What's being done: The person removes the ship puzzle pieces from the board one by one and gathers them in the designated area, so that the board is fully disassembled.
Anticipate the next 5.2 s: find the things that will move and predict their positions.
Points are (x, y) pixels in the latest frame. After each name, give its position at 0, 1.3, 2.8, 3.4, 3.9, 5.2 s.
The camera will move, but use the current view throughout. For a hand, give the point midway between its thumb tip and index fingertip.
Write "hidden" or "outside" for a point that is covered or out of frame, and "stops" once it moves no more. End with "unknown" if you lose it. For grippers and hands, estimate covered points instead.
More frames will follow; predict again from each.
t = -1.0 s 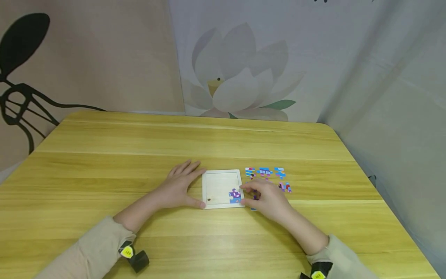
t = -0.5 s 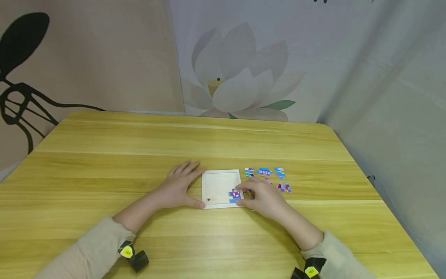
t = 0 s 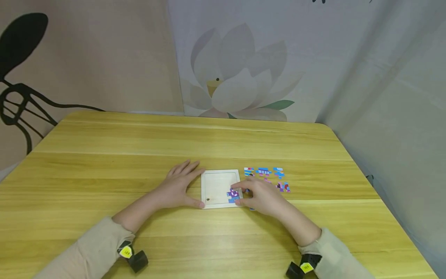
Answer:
purple and blue corner puzzle piece: (233, 196) (236, 196) (255, 195) (273, 197) (284, 198) (288, 200)
right hand: (229, 196) (231, 196) (251, 194) (270, 195) (280, 195) (285, 198)

